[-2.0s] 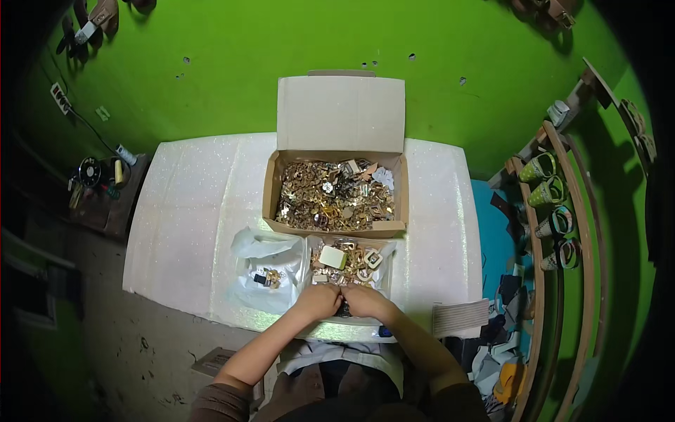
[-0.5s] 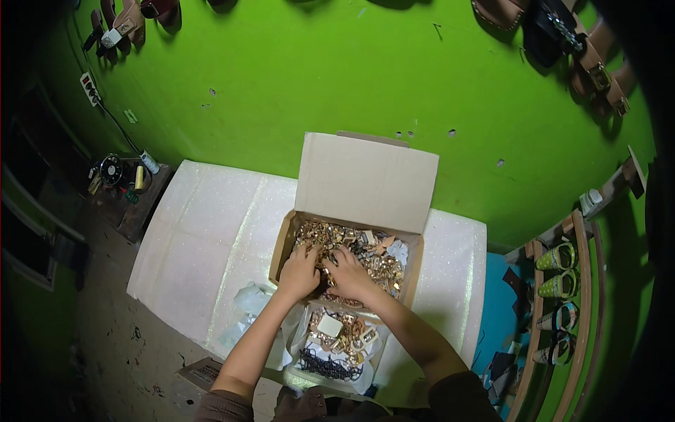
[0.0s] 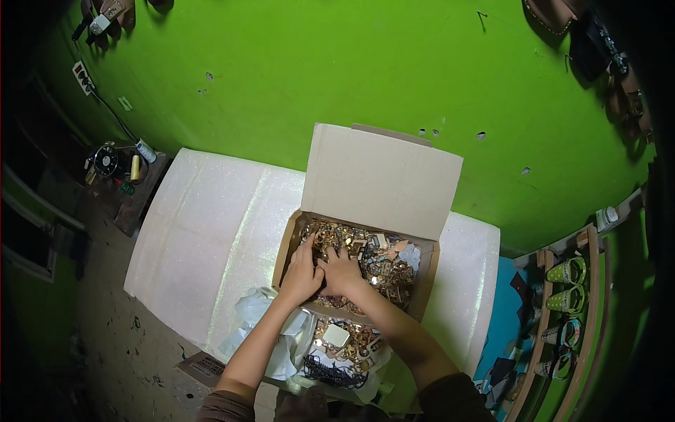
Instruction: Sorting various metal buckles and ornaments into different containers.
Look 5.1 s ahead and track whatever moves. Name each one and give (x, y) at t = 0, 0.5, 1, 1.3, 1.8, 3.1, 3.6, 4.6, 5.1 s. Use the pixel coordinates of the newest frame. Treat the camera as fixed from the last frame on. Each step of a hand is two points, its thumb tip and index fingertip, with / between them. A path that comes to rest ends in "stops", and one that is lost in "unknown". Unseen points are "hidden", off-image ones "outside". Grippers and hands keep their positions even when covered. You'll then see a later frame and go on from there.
handful of gold buckles and ornaments: hidden hidden hidden hidden (349, 260) (358, 260) (360, 274) (354, 305) (313, 331)
left hand: (316, 267)/(309, 234) (314, 268)/(304, 236) (313, 268)/(304, 238) (310, 269)/(303, 239) (313, 268)/(309, 241) (350, 251)/(370, 249) (352, 256)/(366, 254) (339, 285)/(352, 277) (309, 311)/(321, 304)
right hand: (325, 295)/(321, 262) (324, 280)/(322, 254) (326, 289)/(318, 259) (328, 284)/(323, 260) (353, 269)/(350, 256) (364, 270)/(353, 253) (379, 269)/(365, 252) (354, 331)/(364, 312) (324, 352)/(326, 345)

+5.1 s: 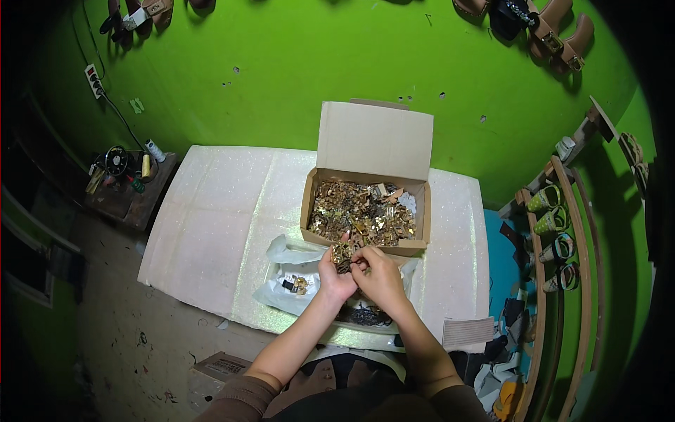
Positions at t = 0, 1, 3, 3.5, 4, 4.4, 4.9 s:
handful of gold buckles and ornaments: (343, 256) (329, 284) (317, 271) (320, 273) (319, 278) stops
dark metal chain: hidden hidden hidden hidden hidden (334, 273) (350, 266)
left hand: (335, 246)/(345, 235) (328, 263)/(345, 262) (314, 254)/(318, 259) (316, 256)/(324, 253) (314, 260)/(326, 253) stops
right hand: (358, 267)/(358, 259) (334, 269)/(333, 264) (355, 308)/(353, 303) (365, 305)/(364, 299) (331, 282)/(337, 272) (342, 273)/(343, 269) (368, 259)/(362, 256)

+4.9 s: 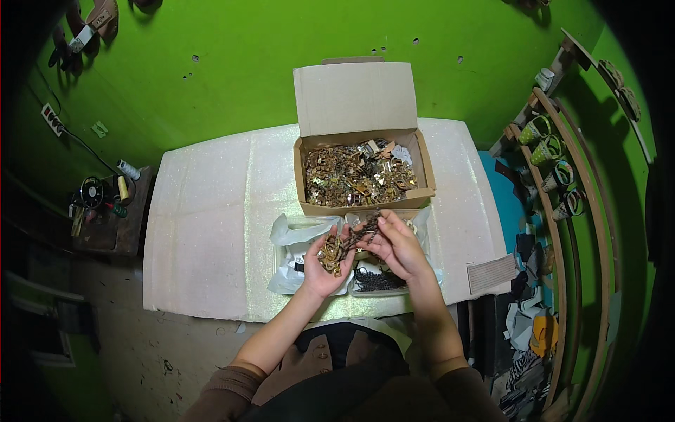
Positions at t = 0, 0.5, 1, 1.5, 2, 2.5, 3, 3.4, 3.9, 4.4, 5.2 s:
handful of gold buckles and ornaments: (332, 254) (332, 256) (330, 259) (301, 243) (303, 245) (302, 254) (308, 257) (315, 256) (322, 248) (324, 246) (338, 248)
dark metal chain: (362, 231) (395, 219) (427, 211) (430, 226) (412, 241) (389, 275) (388, 279) (371, 272) (400, 273) (412, 266) (378, 275)
pale metal link ornament: hidden hidden hidden hidden hidden (309, 259) (316, 262) (323, 261) (330, 253) (331, 252) (346, 253)
left hand: (324, 237)/(332, 227) (324, 238)/(333, 229) (324, 239)/(331, 231) (291, 226)/(296, 215) (291, 227)/(296, 217) (290, 238)/(294, 227) (294, 241)/(298, 230) (301, 242)/(305, 231) (308, 232)/(312, 221) (308, 231)/(313, 220) (326, 231)/(333, 220)
right hand: (381, 219)/(373, 217) (422, 207)/(413, 199) (451, 201)/(442, 192) (441, 217)/(435, 209) (411, 229)/(404, 224) (396, 269)/(398, 266) (394, 277)/(394, 272) (361, 274)/(361, 266) (390, 268)/(390, 263) (411, 266)/(410, 262) (380, 289)/(376, 275)

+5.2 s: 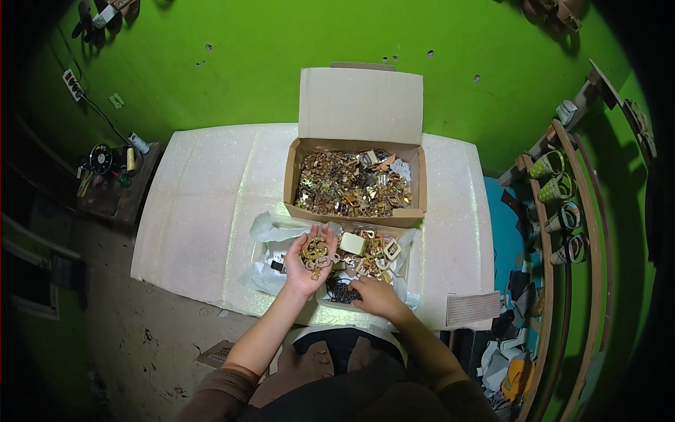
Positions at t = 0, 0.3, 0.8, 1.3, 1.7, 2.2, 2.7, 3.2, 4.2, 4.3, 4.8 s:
handful of gold buckles and ornaments: (314, 254) (325, 257) (330, 261) (323, 252) (324, 254) (334, 260) (336, 263) (335, 260) (337, 262) (334, 261) (333, 257)
dark metal chain: (342, 290) (357, 294) stops
pale metal link ornament: (322, 262) (333, 264) (351, 255) (372, 253) (377, 257) hidden hidden hidden hidden hidden hidden
gold ring buckle: hidden hidden (331, 255) (324, 247) (325, 248) (336, 254) (339, 246) (368, 240) (377, 243) (377, 244) hidden
left hand: (306, 236)/(314, 226) (315, 238)/(325, 229) (322, 242)/(332, 235) (315, 235)/(323, 226) (315, 236)/(325, 227) (327, 241)/(338, 231) (332, 243)/(348, 232) (328, 240)/(341, 231) (332, 243)/(346, 233) (329, 242)/(343, 232) (328, 238)/(342, 227)
right hand: (354, 302)/(353, 287) (353, 273)/(354, 252) (366, 258)/(359, 256) (379, 248)/(376, 248) (384, 252)/(384, 244) (357, 255)/(356, 244) (346, 255)/(346, 248) (379, 244)/(380, 243) (388, 241)/(383, 241) (391, 241)/(387, 243) (370, 252)/(371, 245)

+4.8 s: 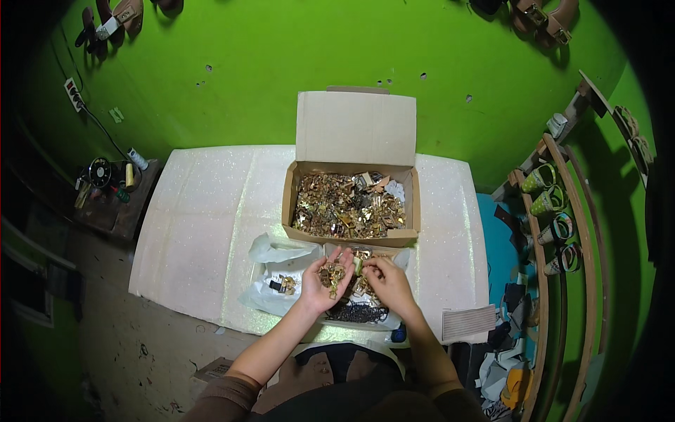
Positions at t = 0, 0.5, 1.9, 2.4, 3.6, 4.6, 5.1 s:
gold link ornament: hidden hidden (337, 275) (343, 274) (355, 270) (356, 267) (376, 259)
right hand: (367, 271)/(368, 264) (335, 281)/(338, 279) (351, 280)/(347, 267) (346, 281)/(346, 270) (357, 273)/(358, 265) (366, 261)/(364, 261) (388, 255)/(383, 256)

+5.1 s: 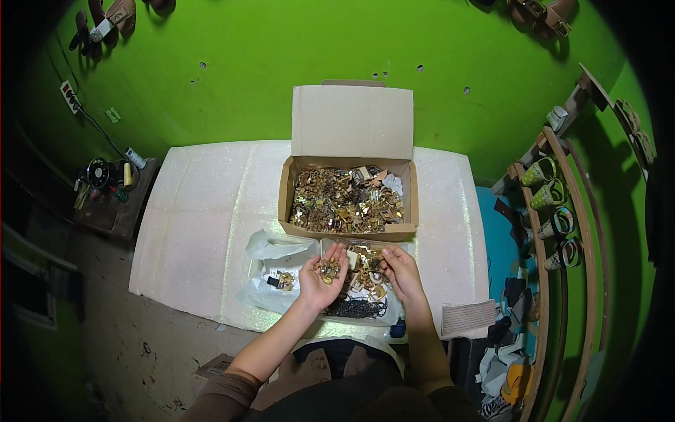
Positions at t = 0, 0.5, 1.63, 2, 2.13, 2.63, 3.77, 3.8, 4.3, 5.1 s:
handful of gold buckles and ornaments: (327, 270) (317, 262) (243, 289) (239, 281) (239, 279) (256, 283) (261, 287) (261, 286) (263, 276) (263, 278)
small gold buckle: hidden hidden (292, 280) (279, 278) (280, 280) hidden hidden hidden hidden hidden
left hand: (321, 257)/(334, 245) (309, 248)/(323, 235) (234, 275)/(247, 263) (231, 266)/(246, 255) (231, 263)/(246, 252) (249, 272)/(270, 255) (250, 274)/(277, 262) (252, 272)/(278, 261) (257, 263)/(281, 253) (257, 262)/(279, 250)
right hand: (386, 250)/(381, 251) (375, 253)/(372, 254) (297, 278)/(296, 274) (286, 280)/(286, 275) (298, 274)/(298, 267) (274, 280)/(273, 270) (267, 280)/(268, 271) (267, 280)/(269, 271) (260, 289)/(263, 281) (281, 291)/(260, 278)

